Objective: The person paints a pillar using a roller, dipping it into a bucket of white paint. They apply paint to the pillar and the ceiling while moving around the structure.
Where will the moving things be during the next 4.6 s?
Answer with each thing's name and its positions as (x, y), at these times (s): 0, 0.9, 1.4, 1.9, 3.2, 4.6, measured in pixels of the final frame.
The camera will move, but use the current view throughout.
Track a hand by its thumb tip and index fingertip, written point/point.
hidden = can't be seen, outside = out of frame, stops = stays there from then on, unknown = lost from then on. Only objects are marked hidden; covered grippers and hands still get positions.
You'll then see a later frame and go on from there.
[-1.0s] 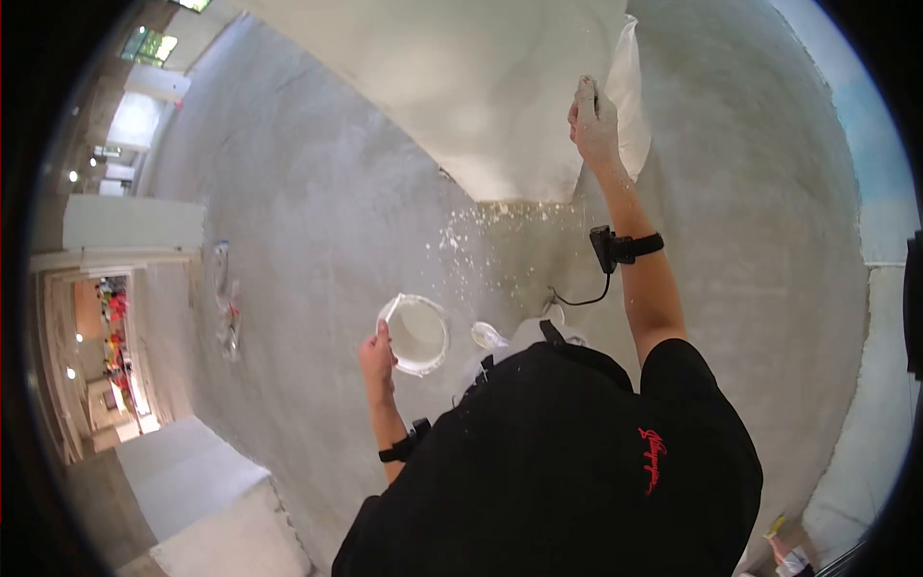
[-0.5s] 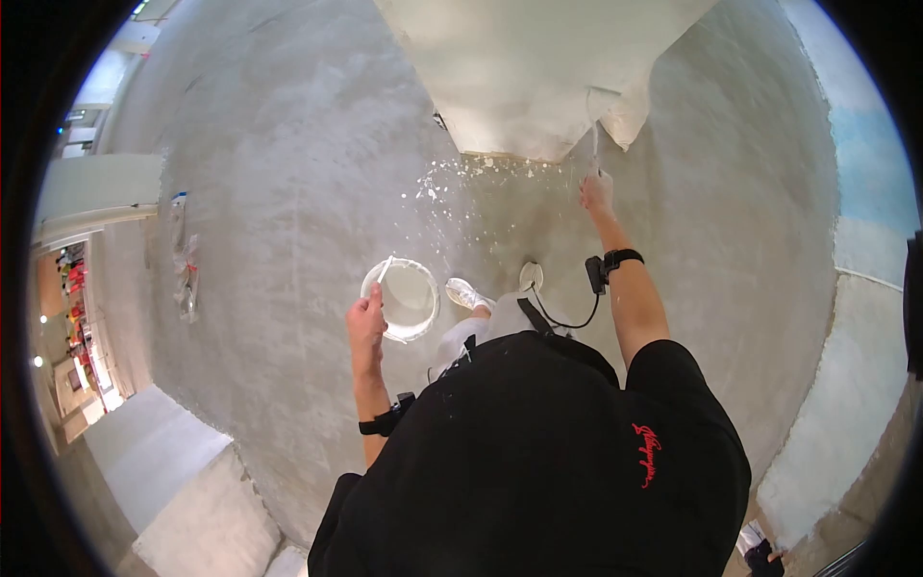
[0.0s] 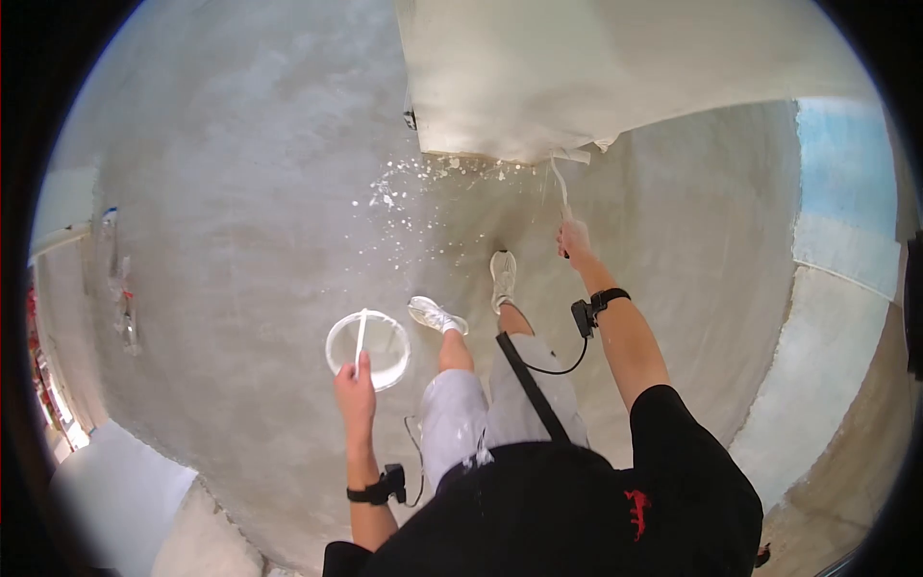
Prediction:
white plastic paint bucket: (368, 349) (400, 300) (398, 290) (399, 300) (401, 296) (380, 304)
small paint roller: (561, 185) (514, 181) (541, 174) (520, 182) (470, 178) (470, 171)
left hand: (364, 353)/(364, 380) (394, 320)/(393, 333) (397, 312)/(395, 324) (401, 317)/(400, 329) (406, 313)/(406, 324) (389, 317)/(388, 328)
right hand: (566, 207)/(563, 230) (521, 185)/(521, 199) (553, 188)/(553, 205) (528, 188)/(529, 202) (475, 182)/(479, 195) (482, 178)/(485, 194)

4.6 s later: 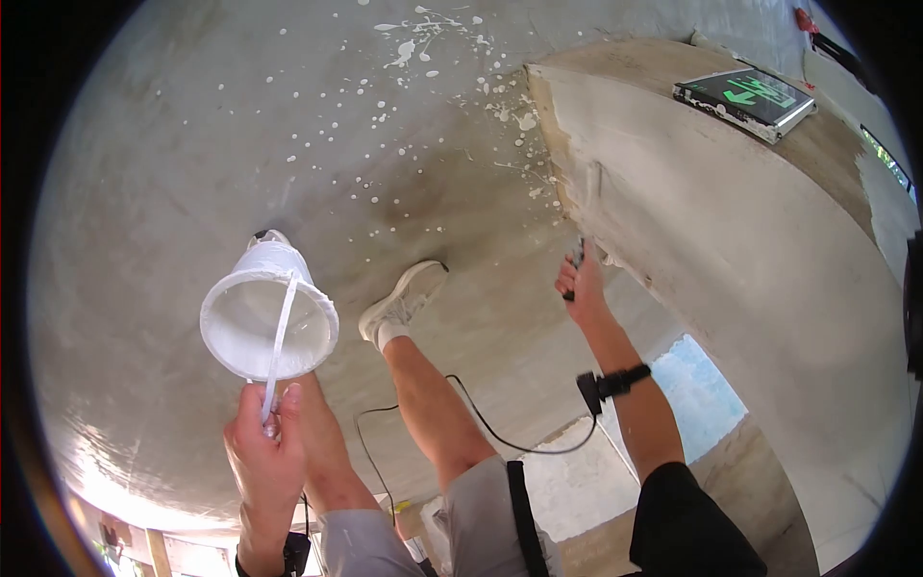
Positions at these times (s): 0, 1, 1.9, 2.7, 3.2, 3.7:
white plastic paint bucket: (270, 316) (245, 293) (243, 289) (275, 282) (266, 288) (262, 296)
small paint roller: (588, 211) (535, 161) (524, 141) (554, 155) (530, 145) (594, 255)
left hand: (291, 390)/(276, 413) (265, 370)/(252, 390) (258, 357)/(252, 362) (283, 352)/(273, 369) (279, 351)/(271, 362) (280, 362)/(266, 387)
right hand: (588, 237)/(570, 258) (527, 180)/(516, 192) (518, 150)/(502, 167) (548, 177)/(530, 198) (533, 135)/(512, 149) (608, 286)/(591, 317)

